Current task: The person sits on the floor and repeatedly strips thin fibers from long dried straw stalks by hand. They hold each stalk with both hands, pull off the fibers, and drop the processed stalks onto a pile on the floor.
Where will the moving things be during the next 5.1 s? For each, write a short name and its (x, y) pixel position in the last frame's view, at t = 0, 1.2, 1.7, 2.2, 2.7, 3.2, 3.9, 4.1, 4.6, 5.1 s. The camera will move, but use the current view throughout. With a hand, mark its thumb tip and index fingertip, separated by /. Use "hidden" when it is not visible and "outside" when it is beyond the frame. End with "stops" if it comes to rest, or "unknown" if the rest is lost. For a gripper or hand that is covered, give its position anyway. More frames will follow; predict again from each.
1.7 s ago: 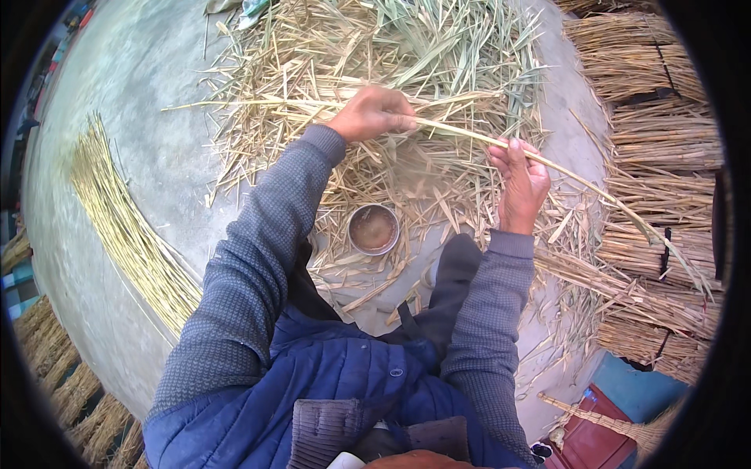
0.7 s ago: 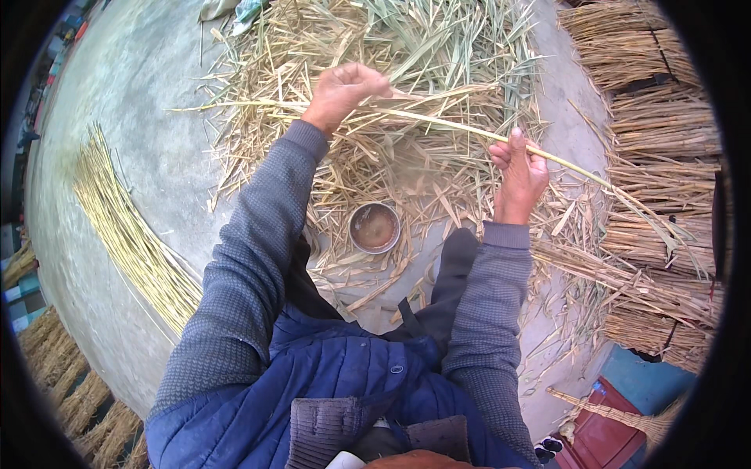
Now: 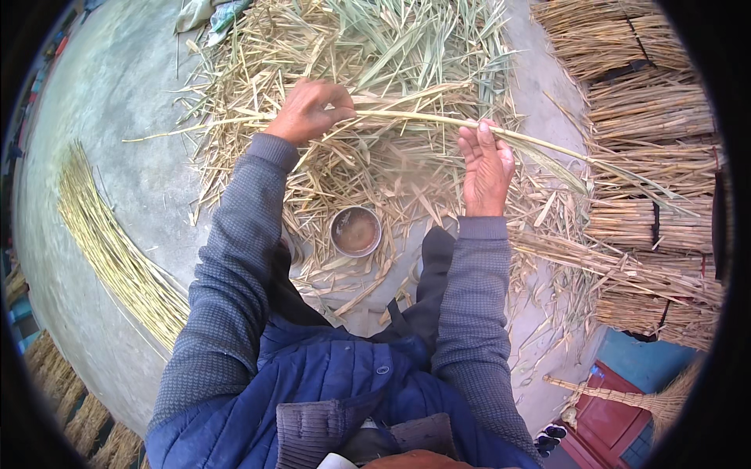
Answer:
long yellow-green straw stalk: (405, 115) (412, 78) (397, 115) (376, 113) (381, 117) (377, 119) (372, 122) (370, 120) (369, 112) (362, 78)
left hand: (360, 118)/(352, 110) (345, 79)/(339, 80) (330, 111)/(326, 107) (345, 116)/(336, 116) (399, 134)/(393, 117) (393, 131)/(387, 124) (342, 89)/(328, 76) (404, 133)/(397, 122) (367, 115)/(358, 109) (342, 81)/(332, 76)
right hand: (485, 126)/(483, 120) (490, 164)/(487, 168) (509, 139)/(507, 126) (525, 146)/(523, 136) (459, 132)/(456, 121) (477, 131)/(473, 129) (482, 132)/(478, 130) (460, 127)/(458, 124) (479, 135)/(475, 132) (434, 186)/(444, 193)

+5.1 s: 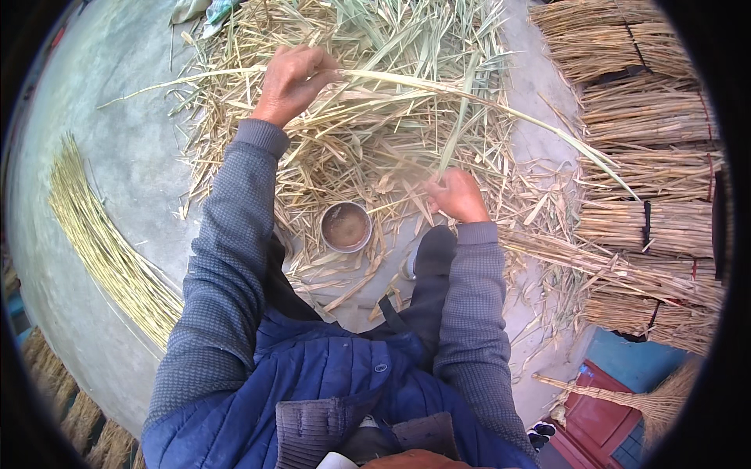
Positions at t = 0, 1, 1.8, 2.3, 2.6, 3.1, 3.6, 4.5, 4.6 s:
long yellow-green straw stalk: (358, 73) (354, 106) (351, 108) (347, 117) (339, 123) (337, 111) stops
left hand: (338, 75)/(328, 70) (333, 74)/(319, 69) (384, 124)/(378, 111) (391, 116)/(385, 112) (312, 52)/(305, 49) (378, 120)/(373, 116) (342, 84)/(331, 73) (383, 114)/(377, 106) (378, 105)/(372, 102)
right hand: (427, 183)/(436, 190) (493, 135)/(487, 132) (482, 133)/(477, 125) (452, 130)/(448, 127) (476, 137)/(473, 135) (486, 136)/(481, 133) (497, 137)/(492, 134) stops

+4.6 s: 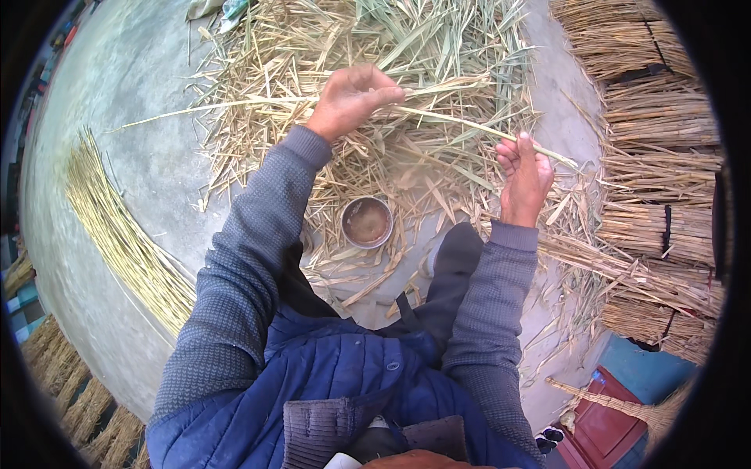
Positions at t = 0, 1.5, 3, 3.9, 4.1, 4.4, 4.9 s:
long yellow-green straw stalk: (358, 104) (364, 103) (355, 106) (356, 103) (349, 103) (327, 99) (208, 199)
left hand: (400, 99)/(393, 96) (391, 103)/(382, 89) (409, 111)/(400, 107) (404, 111)/(394, 108) (390, 109)/(381, 104) (365, 105)/(358, 101) (268, 210)/(257, 211)
right hand: (526, 132)/(520, 134) (534, 134)/(529, 128) (473, 129)/(468, 130) (514, 119)/(508, 121) (546, 129)/(537, 137) (542, 143)/(555, 147) (496, 139)/(493, 110)

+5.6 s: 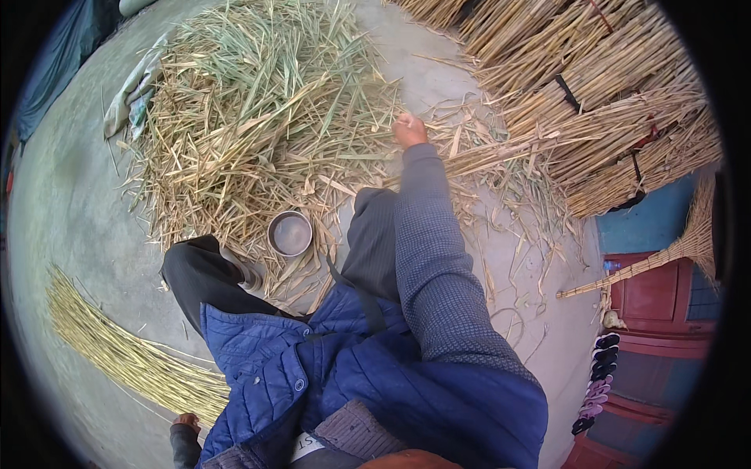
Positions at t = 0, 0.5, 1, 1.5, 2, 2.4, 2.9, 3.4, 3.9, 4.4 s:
long tan dried straw stalk: hidden hidden (515, 167) (461, 103) (306, 86) (286, 108) (265, 115) (272, 105) (267, 113) (267, 114)
left hand: (195, 422)/(194, 420) (187, 365)/(183, 361) (183, 361)/(179, 355) (154, 277)/(149, 274) (238, 163)/(236, 154) (193, 142)/(196, 145) (242, 144)/(234, 132) (239, 136)/(235, 135) (233, 140)/(228, 129) (208, 129)/(205, 132)
right hand: (393, 126)/(396, 119) (474, 179)/(478, 174) (486, 169)/(488, 174) (455, 99)/(455, 101) (329, 52)/(335, 55) (329, 67)/(332, 64) (271, 99)/(280, 100) (287, 86)/(293, 87) (281, 92)/(286, 94) (279, 95)/(284, 98)

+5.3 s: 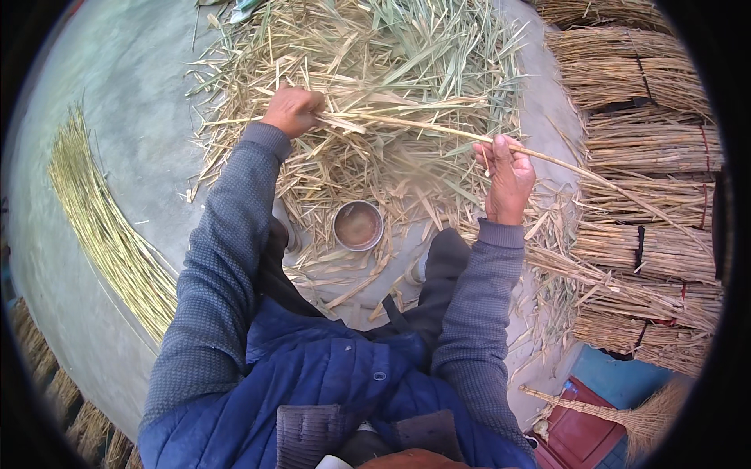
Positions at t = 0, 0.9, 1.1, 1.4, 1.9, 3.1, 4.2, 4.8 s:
long tan dried straw stalk: (458, 134) (446, 137) (444, 133) (444, 131) (449, 142) (410, 120) (359, 110) (362, 115)
left hand: (322, 121)/(321, 112) (340, 103)/(327, 94) (354, 99)/(348, 85) (406, 134)/(401, 126) (358, 80)/(353, 80) (416, 135)/(413, 118) (389, 129)/(383, 120) (392, 127)/(384, 121)
right hand: (502, 137)/(497, 136) (494, 141)/(490, 138) (491, 137)/(488, 135) (490, 136)/(486, 133) (498, 146)/(494, 142) (461, 122)/(454, 126) (487, 127)/(477, 136) (488, 125)/(479, 134)

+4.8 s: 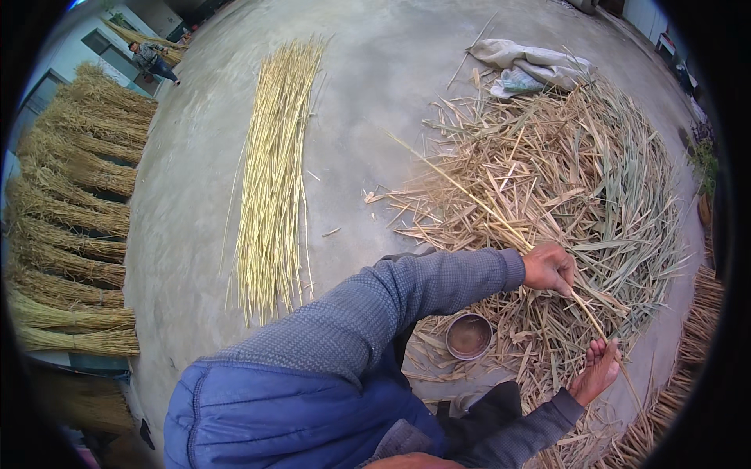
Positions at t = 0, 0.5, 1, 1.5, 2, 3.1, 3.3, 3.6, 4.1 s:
long tan dried straw stalk: (552, 267) (577, 305) (583, 308) (586, 312) (595, 330) (572, 275) (569, 278) (588, 301) (585, 305)
left hand: (564, 294)/(563, 285) (558, 214)/(553, 211) (564, 278)/(559, 277) (559, 265)/(556, 259) (550, 288)/(549, 277) (566, 242)/(562, 243) (571, 286)/(572, 276) (558, 268)/(555, 255) (580, 310)/(583, 302)
right hand: (617, 338)/(606, 340) (616, 351)/(611, 351) (617, 356)/(616, 352) (618, 359)/(617, 356) (620, 358)/(618, 356) (622, 336)/(614, 334) (604, 315)/(598, 316) (616, 339)/(611, 335) (607, 334)/(603, 328)

